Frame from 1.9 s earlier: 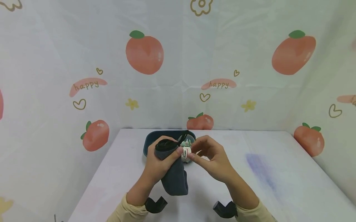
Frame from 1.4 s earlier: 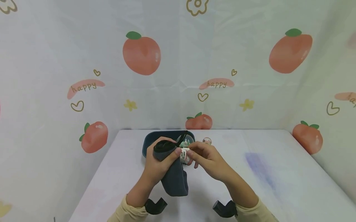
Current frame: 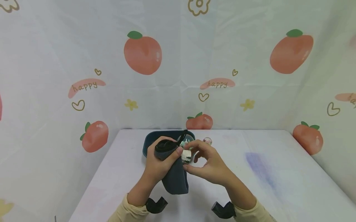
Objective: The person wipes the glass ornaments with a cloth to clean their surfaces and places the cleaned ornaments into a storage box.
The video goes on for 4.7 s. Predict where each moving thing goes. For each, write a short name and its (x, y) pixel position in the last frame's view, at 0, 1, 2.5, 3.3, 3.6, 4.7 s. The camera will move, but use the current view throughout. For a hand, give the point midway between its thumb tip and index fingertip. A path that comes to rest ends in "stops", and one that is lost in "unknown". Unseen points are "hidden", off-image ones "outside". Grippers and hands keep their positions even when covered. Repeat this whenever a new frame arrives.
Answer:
dark grey cleaning cloth: (173, 168) (173, 166) (157, 157) (128, 151) (125, 152) (124, 151)
small snow globe with white base and red figure: (186, 155) (187, 156) (191, 146) (161, 134) (155, 134) hidden
left hand: (177, 147) (177, 146) (160, 137) (130, 128) (127, 128) (126, 128)
right hand: (183, 157) (184, 159) (186, 146) (158, 135) (154, 137) (150, 144)

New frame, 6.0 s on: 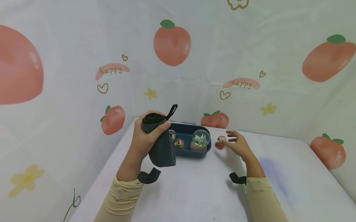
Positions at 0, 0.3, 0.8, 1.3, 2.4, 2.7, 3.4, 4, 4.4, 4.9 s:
dark grey cleaning cloth: (161, 142) (162, 142) (163, 141) (164, 141) (184, 155) stops
small snow globe with pink base: (221, 142) (221, 142) (221, 141) (225, 126) (204, 141) stops
left hand: (166, 121) (167, 122) (168, 121) (169, 121) (192, 134) stops
right hand: (223, 137) (221, 143) (219, 144) (220, 128) (200, 146) (196, 147) (196, 143) (197, 142) stops

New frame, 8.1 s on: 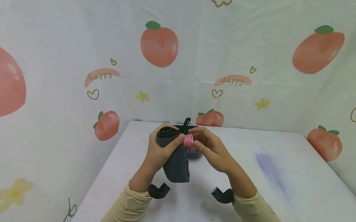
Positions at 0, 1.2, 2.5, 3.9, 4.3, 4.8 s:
right hand: (189, 140) (195, 136) (187, 143) (188, 142) stops

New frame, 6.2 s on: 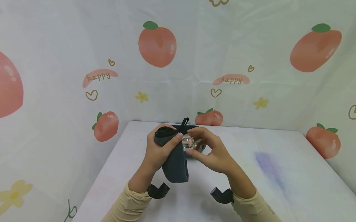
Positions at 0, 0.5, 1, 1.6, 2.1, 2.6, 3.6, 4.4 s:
dark grey cleaning cloth: (173, 157) (173, 156) (173, 156) (168, 153) (159, 148) (154, 147) (154, 148) (164, 152)
small snow globe with pink base: (188, 142) (188, 143) (188, 143) (184, 139) (181, 131) (176, 131) hidden (178, 136)
left hand: (177, 135) (177, 134) (177, 134) (170, 130) (158, 125) (151, 124) (153, 124) (169, 129)
right hand: (186, 144) (186, 143) (185, 144) (187, 142) (183, 132) (172, 131) (172, 137) (180, 135)

